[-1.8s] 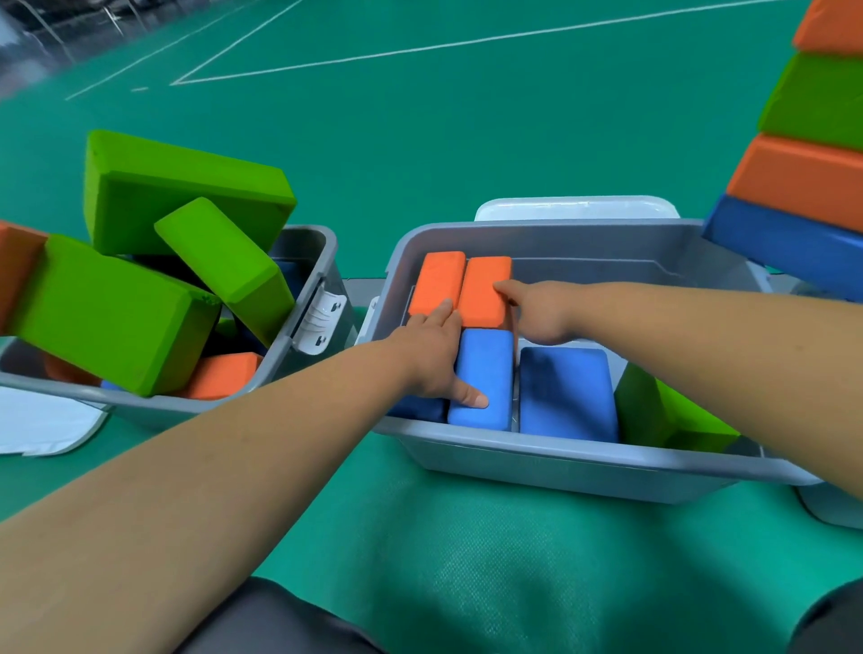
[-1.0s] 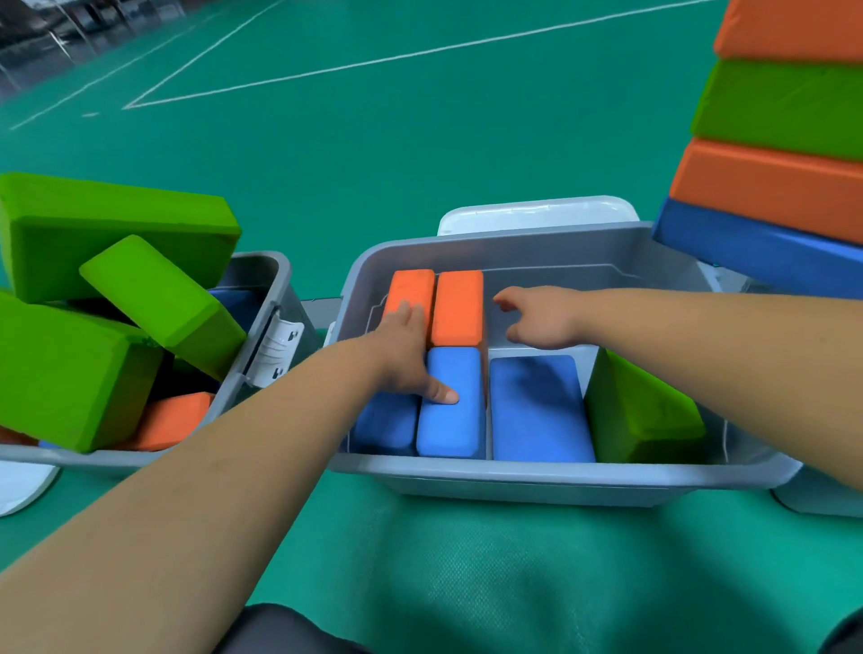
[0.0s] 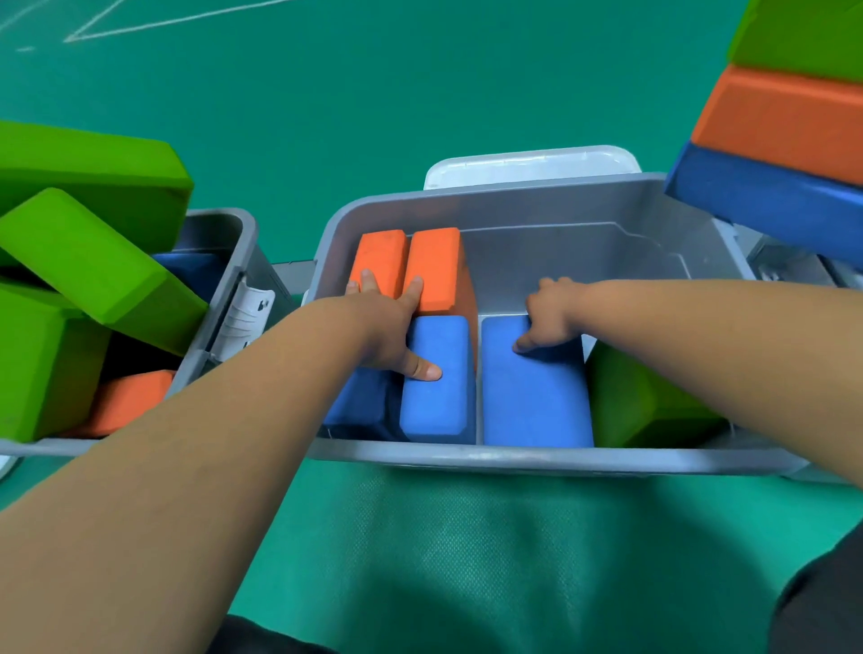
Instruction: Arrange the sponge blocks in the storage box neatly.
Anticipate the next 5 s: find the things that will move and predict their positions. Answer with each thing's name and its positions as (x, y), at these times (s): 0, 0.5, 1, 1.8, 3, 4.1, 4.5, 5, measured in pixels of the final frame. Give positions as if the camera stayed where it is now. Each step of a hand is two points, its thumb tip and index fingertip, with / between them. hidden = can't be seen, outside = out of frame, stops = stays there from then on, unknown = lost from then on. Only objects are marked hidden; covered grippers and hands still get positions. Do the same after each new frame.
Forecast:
blue sponge block: (535, 384) (544, 374) (540, 374) (518, 372) stops
green sponge block: (647, 402) (647, 402) (647, 402) (647, 402) (656, 375) (573, 202) (526, 224) (487, 272)
left hand: (436, 376)/(418, 272) (438, 374)/(412, 272) (440, 374)/(416, 274) (447, 368)/(421, 300) (519, 431)/(529, 313) (524, 408)/(534, 333) (504, 393)/(452, 298) (502, 394)/(451, 299)
right hand: (512, 349)/(539, 321) (512, 338)/(534, 289) (506, 341)/(533, 290) (536, 315)/(518, 290) (619, 370)/(671, 317) (579, 124)/(655, 92) (519, 161)/(586, 140) (508, 294)/(525, 306)

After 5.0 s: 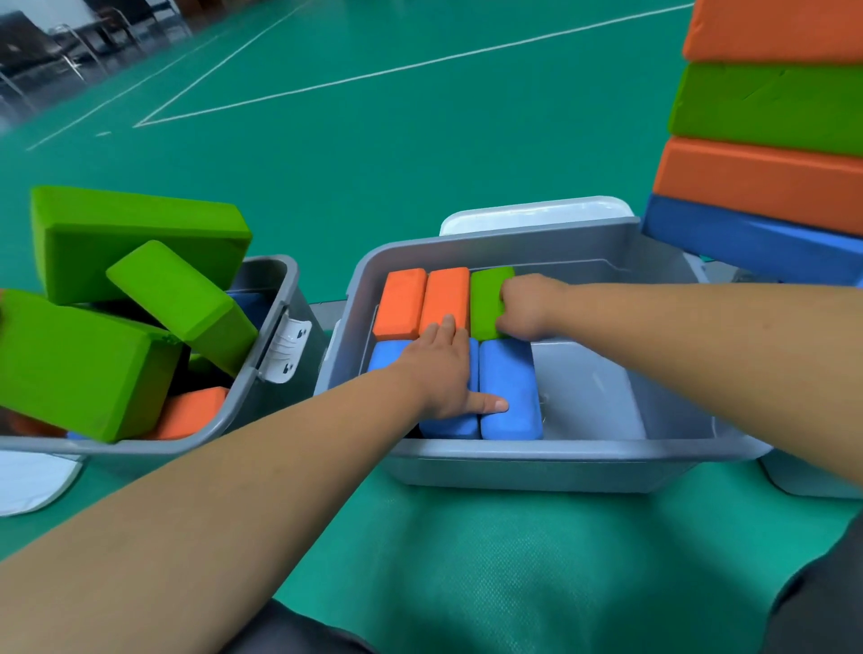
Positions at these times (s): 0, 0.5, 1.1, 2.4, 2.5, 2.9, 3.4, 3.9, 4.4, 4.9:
green sponge block: (491, 302) (511, 298) stops
orange sponge block: (778, 30) (778, 30) (778, 30) outside outside outside (620, 255) (571, 358) (564, 381) (579, 388)
left hand: (503, 402)/(459, 324) (497, 400)/(464, 323) (512, 319)/(489, 300) (803, 55)/outside (801, 49)/outside (709, 80)/outside (560, 376)/(525, 280) (530, 406)/(502, 324) (533, 413)/(506, 329) (576, 404)/(553, 334)
right hand: (507, 318)/(522, 327) (521, 295)/(513, 303) (590, 260)/(590, 275) outside outside outside (600, 177)/(643, 149) (550, 365)/(578, 328) (550, 385)/(578, 399) (605, 295)/(618, 311)

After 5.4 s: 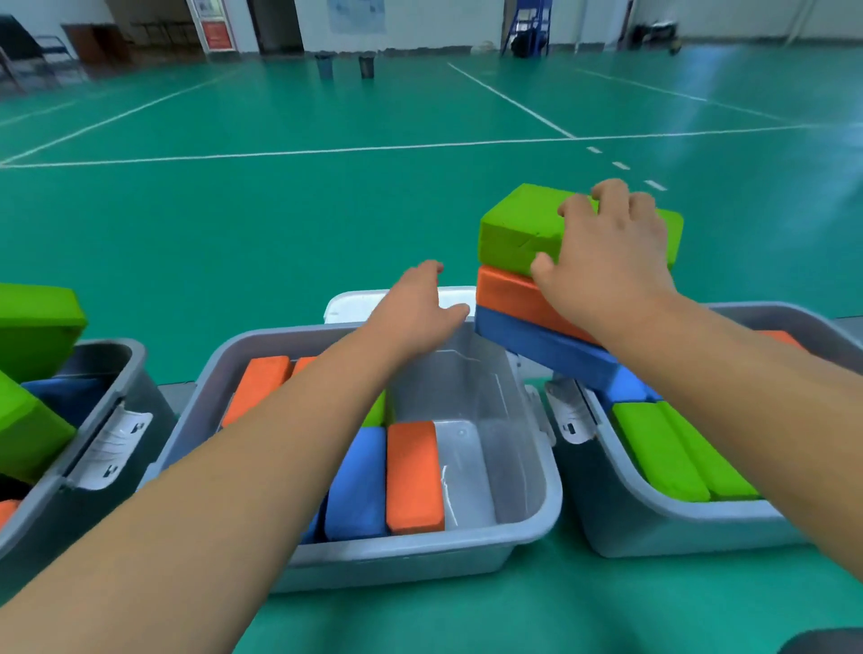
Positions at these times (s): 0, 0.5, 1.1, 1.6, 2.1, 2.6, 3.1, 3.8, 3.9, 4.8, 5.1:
green sponge block: (560, 232) (577, 238) (476, 229) (426, 331) (397, 382) (401, 383) (406, 368) stops
orange sponge block: (533, 302) (533, 302) (533, 302) (533, 302) (533, 302) (533, 302) (533, 302) (559, 280) (571, 284) (489, 359) (483, 427)
left hand: (465, 307)/(440, 267) (514, 274)/(483, 210) (419, 288)/(413, 298) (406, 455)/(367, 404) (399, 457)/(367, 390) (401, 460)/(382, 390) (406, 457)/(384, 408) (503, 339)/(496, 264) (508, 336)/(498, 263) (454, 454)/(432, 397) (435, 465)/(427, 418)
right hand: (543, 256)/(578, 217) (608, 273)/(640, 226) (522, 204)/(553, 170) (417, 294)/(440, 264) (408, 402)/(415, 395) (427, 410)/(406, 376) (450, 405)/(440, 410) (580, 286)/(622, 265) (599, 288)/(654, 277) (490, 291)/(527, 277) (458, 357)/(492, 339)

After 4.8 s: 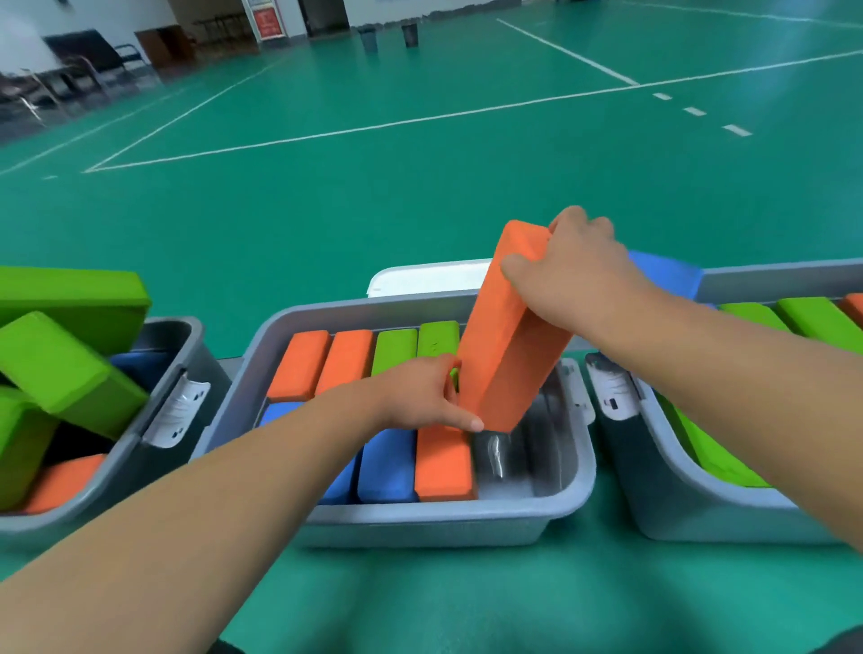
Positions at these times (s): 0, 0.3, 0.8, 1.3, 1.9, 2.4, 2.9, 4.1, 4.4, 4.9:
orange sponge block: (512, 330) (514, 398) (505, 423) (502, 437) stops
blue sponge block: (661, 276) (661, 276) (661, 276) (661, 276) (661, 276) (595, 290) (602, 291) (494, 299) (493, 311) (462, 344)
left hand: (480, 428)/(461, 371) (462, 438)/(457, 392) (449, 432)/(456, 384) (448, 433)/(448, 387) (482, 378)/(469, 349) (515, 310)/(491, 270) (535, 310)/(521, 276) (494, 424)/(460, 348) (495, 429)/(453, 346) (490, 425)/(450, 343)
right hand: (512, 258)/(556, 241) (480, 329)/(519, 310) (462, 423)/(497, 380) (469, 458)/(490, 411) (526, 336)/(541, 349) (622, 300)/(687, 286) (647, 297)/(681, 314) (494, 258)/(512, 228) (492, 266)/(516, 240) (488, 367)/(484, 358)

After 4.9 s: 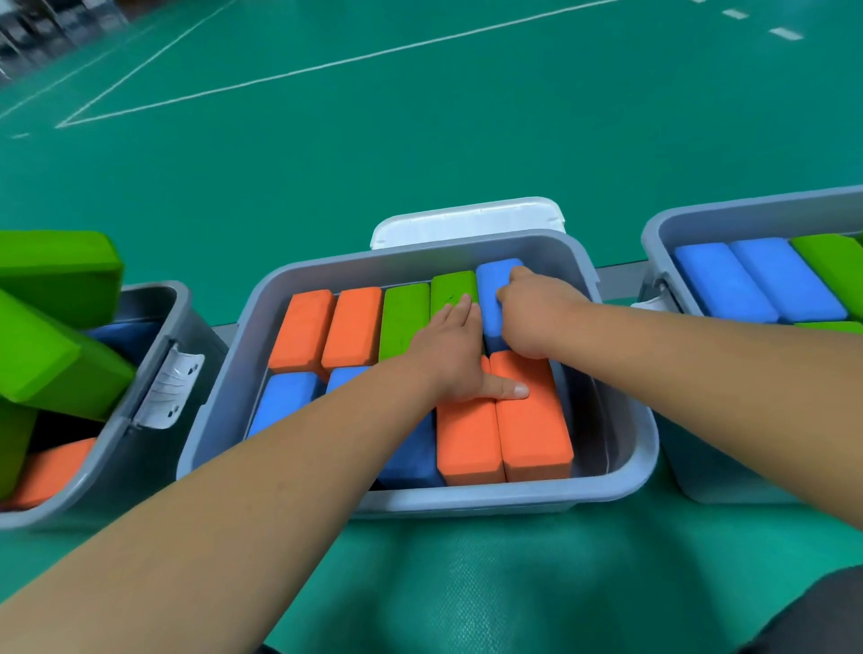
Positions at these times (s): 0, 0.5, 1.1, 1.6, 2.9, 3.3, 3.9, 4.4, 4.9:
blue sponge block: (498, 299) (492, 304) (389, 271) (389, 271) hidden hidden hidden hidden hidden
green sponge block: (13, 448) (13, 448) (13, 448) (13, 448) (13, 448) (13, 448) (28, 423) (21, 427) outside
left hand: (523, 391)/(472, 298) (489, 380)/(468, 311) (377, 464)/(365, 395) (351, 611)/(320, 568) outside outside outside outside outside
right hand: (519, 325)/(512, 313) (525, 326)/(506, 309) (406, 368)/(397, 368) (416, 481)/(405, 454) outside outside outside outside outside

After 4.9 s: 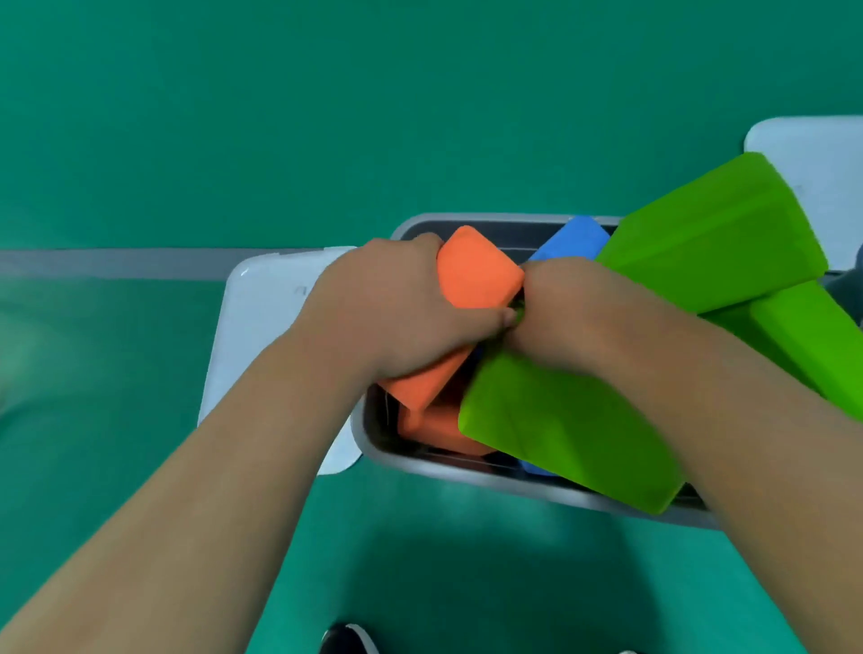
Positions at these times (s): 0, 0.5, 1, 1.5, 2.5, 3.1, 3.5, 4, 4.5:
orange sponge block: (452, 310) (402, 306) (375, 219) (387, 230) (408, 229) (402, 239) (400, 273) stops
green sponge block: (573, 415) (584, 405) (572, 414) (572, 414) (586, 416) (542, 391) (463, 249) (396, 165) (390, 189)
left hand: (510, 315)/(441, 282) (469, 240)/(392, 250) (314, 159)/(320, 197) (312, 218)/(336, 214) (338, 224)/(353, 255) (329, 251)/(341, 287) (334, 230)/(390, 272) (286, 191)/(303, 197) (315, 202)/(330, 226)
right hand: (504, 320)/(526, 313) (452, 280)/(470, 262) (438, 277)/(459, 250) (404, 297)/(409, 230) (435, 372)/(452, 324) (423, 340)/(420, 300) (547, 134)/(545, 178) (491, 164)/(502, 147) (468, 198)/(476, 201)

